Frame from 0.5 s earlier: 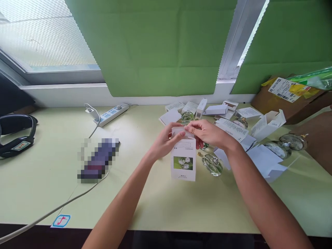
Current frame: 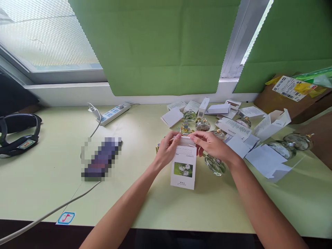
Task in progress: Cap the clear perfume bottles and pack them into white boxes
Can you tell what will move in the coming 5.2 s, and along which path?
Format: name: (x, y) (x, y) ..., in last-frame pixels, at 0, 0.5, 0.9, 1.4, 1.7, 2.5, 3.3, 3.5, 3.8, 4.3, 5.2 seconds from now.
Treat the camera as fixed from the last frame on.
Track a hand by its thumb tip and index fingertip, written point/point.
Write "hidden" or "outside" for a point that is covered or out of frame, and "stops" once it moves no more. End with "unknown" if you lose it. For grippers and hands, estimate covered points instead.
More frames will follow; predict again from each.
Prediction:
white perfume box with flower print: (184, 163) (182, 167) (183, 169) (183, 168) (185, 169) (188, 163) (197, 165) (197, 167) (195, 163) (195, 161) (196, 165)
clear round glass perfume bottle: (215, 165) (215, 165) (215, 165) (205, 148) (202, 145) stops
left hand: (182, 135)/(182, 140) (182, 137)/(182, 141) (185, 142)/(184, 142) (187, 144)/(184, 141) (188, 147)/(185, 141) (189, 143)/(178, 135) (192, 149)/(188, 148) (193, 150)/(189, 149) (193, 151)/(191, 145) (194, 152)/(190, 143) (196, 155)/(192, 144)
right hand: (190, 138)/(186, 140) (217, 128)/(213, 130) (218, 174)/(220, 157) (207, 153)/(211, 143) (219, 146)/(218, 149) (196, 157)/(199, 146) (210, 141)/(204, 139) (207, 143)/(202, 146) (209, 142)/(204, 143) (211, 141)/(205, 142) (206, 145)/(204, 147)

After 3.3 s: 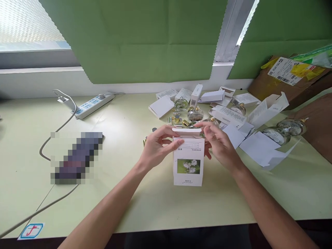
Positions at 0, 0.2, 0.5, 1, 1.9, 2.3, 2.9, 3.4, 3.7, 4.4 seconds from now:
white perfume box with flower print: (188, 158) (188, 160) (186, 156) (186, 154) (186, 158) (187, 160) (185, 161) (184, 155) (185, 156) (176, 165)
left hand: (182, 140)/(178, 139) (183, 142)/(179, 140) (184, 142)/(180, 136) (184, 143)/(179, 133) (187, 147)/(181, 135) (187, 148)/(185, 141) (184, 142)/(181, 135) (181, 138)/(177, 131) (181, 140)/(178, 135) (179, 139)/(176, 139)
right hand: (202, 130)/(196, 128) (199, 132)/(194, 136) (201, 131)/(196, 133) (203, 129)/(197, 132) (198, 135)/(195, 137) (197, 136)/(197, 139) (195, 140)/(195, 140) (194, 139)/(189, 133) (195, 138)/(190, 133) (184, 150)/(180, 140)

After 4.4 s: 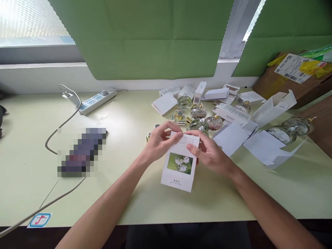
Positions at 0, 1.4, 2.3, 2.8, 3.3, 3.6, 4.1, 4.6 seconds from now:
white perfume box with flower print: (180, 161) (175, 153) (168, 159) (167, 161) (166, 165) stops
plain white inner box liner: (231, 138) (231, 138) (231, 138) (231, 138) (231, 138) (231, 138) (229, 144) (251, 134)
left hand: (183, 136)/(180, 136) (179, 132)/(176, 125) (168, 133)/(175, 130) (166, 134)/(173, 136) (172, 137)/(175, 143) stops
right hand: (188, 147)/(184, 136) (199, 132)/(180, 137) (187, 145)/(184, 138) (186, 144)/(184, 136) (194, 161)/(185, 142) (234, 144)/(225, 128) (230, 154)/(219, 133) (276, 130)/(270, 121)

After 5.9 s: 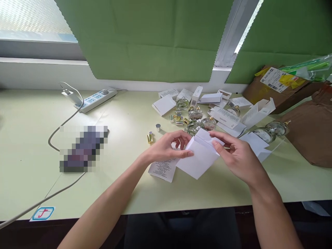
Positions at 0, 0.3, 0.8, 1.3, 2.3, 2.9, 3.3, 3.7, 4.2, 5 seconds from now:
white perfume box with flower print: (163, 167) (163, 167) (163, 167) (163, 167) (163, 167) (163, 167) (163, 167) (163, 167) (167, 160) (174, 151)
plain white inner box liner: (199, 155) (201, 156) (230, 148) (224, 147) (205, 156) (201, 153) (204, 154) (202, 154) (209, 149) (209, 134)
left hand: (194, 154)/(192, 144) (194, 155)/(196, 143) (182, 137)/(182, 136) (185, 145)/(183, 142) (198, 151)/(196, 134) (200, 155)/(196, 123) (206, 184)/(211, 133) (207, 188)/(208, 128) (169, 158)/(171, 147) (175, 160)/(183, 150)
right hand: (213, 141)/(208, 134) (216, 143)/(210, 136) (241, 129)/(237, 124) (217, 144)/(226, 127) (208, 149)/(203, 131) (202, 145)/(194, 134) (204, 143)/(198, 130) (197, 145)/(192, 133) (203, 141)/(195, 133) (201, 120)/(196, 118)

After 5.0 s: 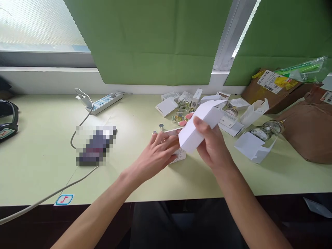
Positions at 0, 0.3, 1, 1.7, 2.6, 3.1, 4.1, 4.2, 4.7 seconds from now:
white perfume box with flower print: (175, 146) (174, 142) (178, 142) (175, 153) (177, 152) (178, 151) (181, 148) (181, 149) (175, 143)
plain white inner box liner: (201, 127) (204, 132) (206, 130) (194, 133) (191, 130) (184, 133) (181, 144) (181, 144) (175, 137)
left hand: (176, 154)/(183, 145) (170, 154)/(178, 153) (174, 156)/(182, 155) (180, 158)/(179, 147) (179, 157)/(176, 150) (176, 156)/(170, 151) (170, 158)/(173, 152) (170, 155)/(172, 151) (170, 148)/(172, 140)
right hand: (195, 116)/(192, 116) (195, 114)/(196, 116) (198, 115)/(207, 115) (175, 135)/(206, 121) (171, 138)/(198, 117) (169, 143)/(190, 119) (183, 143)/(184, 141) (183, 143)/(183, 141) (182, 126)/(184, 138)

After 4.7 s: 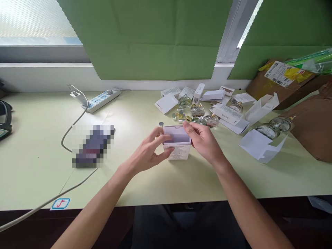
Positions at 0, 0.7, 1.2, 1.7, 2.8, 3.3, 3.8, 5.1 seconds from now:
white perfume box with flower print: (177, 144) (175, 143) (175, 143) (171, 143) (144, 118) stops
plain white inner box liner: (176, 137) (174, 138) (175, 137) (168, 127) hidden hidden hidden hidden
clear round glass perfume bottle: hidden hidden hidden (198, 130) (196, 132) (205, 128) (197, 141) (194, 141)
left hand: (171, 149)/(173, 140) (166, 150)/(170, 148) (166, 150)/(176, 146) (164, 137)/(167, 135) (137, 104)/(134, 103) (188, 132)/(194, 125) (186, 131)/(187, 130) (191, 129)/(193, 127)
right hand: (184, 125)/(187, 138) (181, 131)/(178, 135) (180, 142)/(177, 135) (202, 132)/(203, 128) (200, 136)/(201, 130) (212, 131)/(213, 125) (204, 144)/(204, 138) (201, 145)/(201, 139)

